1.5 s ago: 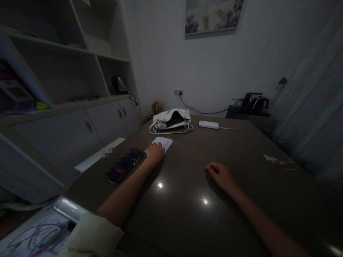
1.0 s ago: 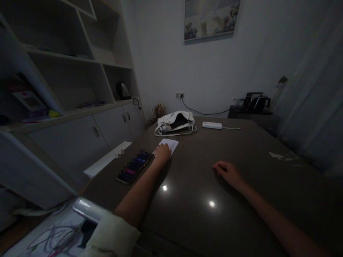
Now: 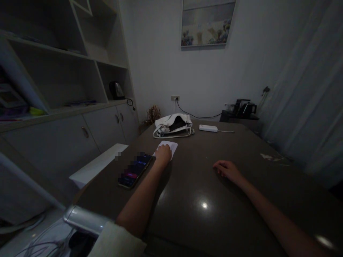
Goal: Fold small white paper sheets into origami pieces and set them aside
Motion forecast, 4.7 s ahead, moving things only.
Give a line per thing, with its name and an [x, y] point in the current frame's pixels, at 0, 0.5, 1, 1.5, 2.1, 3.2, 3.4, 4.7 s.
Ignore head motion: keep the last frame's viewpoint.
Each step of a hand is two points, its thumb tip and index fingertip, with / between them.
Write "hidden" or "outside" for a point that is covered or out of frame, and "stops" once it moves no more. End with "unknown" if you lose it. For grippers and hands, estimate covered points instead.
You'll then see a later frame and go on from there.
small white paper sheet: [168, 148] [167, 147] [166, 146] [202, 154] [205, 178] [204, 174] [203, 175] [202, 168]
left hand: [170, 150]/[167, 149] [168, 150]/[168, 150] [166, 147]/[168, 147] [195, 150]/[197, 146] [206, 172]/[204, 170] [196, 168]/[199, 167] [198, 163]/[199, 167] [200, 163]/[198, 166]
right hand: [215, 165]/[214, 167] [215, 165]/[213, 168] [214, 165]/[213, 168] [215, 159]/[212, 157] [209, 166]/[206, 165] [209, 168]/[206, 166] [209, 170]/[205, 167] [208, 167]/[206, 164]

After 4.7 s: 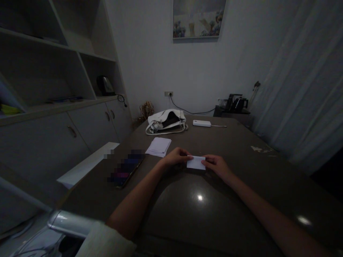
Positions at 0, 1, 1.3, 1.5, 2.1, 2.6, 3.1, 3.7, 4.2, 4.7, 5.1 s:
small white paper sheet: [196, 163] [194, 158] [195, 161] [194, 165] [201, 163] [202, 164] [203, 163] [201, 162] [200, 158] [203, 166] [198, 166]
left hand: [193, 158]/[192, 161] [191, 154]/[189, 156] [195, 158]/[192, 158] [199, 158]/[197, 160] [199, 156]/[198, 156] [198, 156]/[197, 158] [199, 155]/[197, 161] [198, 159]/[195, 165] [197, 156]/[195, 162] [199, 165]/[195, 170] [196, 160]/[195, 163]
right hand: [201, 162]/[199, 159] [202, 158]/[200, 159] [201, 162]/[201, 163] [199, 165]/[200, 166] [203, 157]/[202, 158] [204, 156]/[203, 156] [205, 155]/[203, 156] [205, 155]/[204, 156] [204, 156]/[204, 159] [202, 158]/[202, 158] [202, 159]/[203, 160]

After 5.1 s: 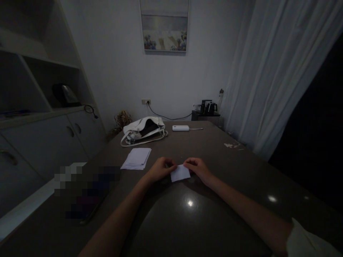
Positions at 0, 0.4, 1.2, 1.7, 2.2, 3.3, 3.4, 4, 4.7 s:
small white paper sheet: [180, 173] [180, 174] [177, 170] [177, 170] [180, 165] [186, 159] [186, 159] [182, 165] [184, 166]
left hand: [177, 166]/[177, 170] [180, 167]/[180, 169] [176, 163]/[176, 165] [178, 163]/[177, 165] [173, 160]/[172, 161] [168, 156]/[167, 159] [168, 155]/[168, 158] [177, 161]/[173, 160] [180, 162]/[180, 164]
right hand: [183, 164]/[184, 165] [181, 167]/[182, 168] [184, 162]/[184, 163] [183, 163]/[183, 165] [186, 159]/[186, 161] [192, 154]/[193, 156] [193, 153]/[193, 155] [188, 159]/[188, 160] [185, 160]/[187, 162]

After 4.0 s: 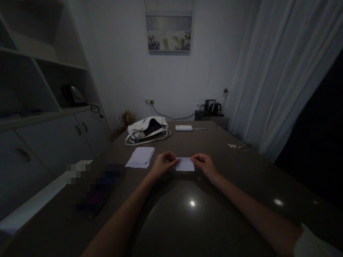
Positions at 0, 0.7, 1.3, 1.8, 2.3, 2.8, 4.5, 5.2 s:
left hand: [180, 160]/[176, 160] [182, 161]/[183, 163] [183, 162]/[184, 165] [183, 166]/[184, 164] [184, 167]/[185, 169] [183, 162]/[182, 163] [119, 181]/[106, 173] [120, 178]/[106, 166]
right hand: [190, 158]/[191, 160] [188, 160]/[189, 161] [187, 161]/[189, 161] [186, 162]/[187, 161] [186, 163]/[186, 164] [187, 161]/[183, 163] [185, 163]/[184, 165] [185, 164]/[184, 165]

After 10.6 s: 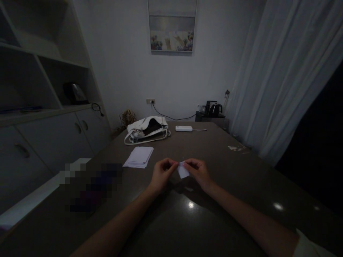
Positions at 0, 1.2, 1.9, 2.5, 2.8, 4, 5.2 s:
small white paper sheet: [183, 170] [183, 167] [184, 166] [181, 170] [181, 172] [178, 168] [179, 178]
left hand: [178, 164]/[177, 167] [182, 167]/[182, 180] [183, 168]/[182, 181] [179, 165]/[180, 176] [178, 165]/[177, 174] [182, 166]/[181, 160] [175, 174]/[173, 173]
right hand: [183, 164]/[182, 165] [185, 161]/[184, 163] [185, 162]/[185, 162] [183, 164]/[183, 165] [181, 166]/[181, 166] [181, 167]/[180, 167] [184, 175]/[181, 168]

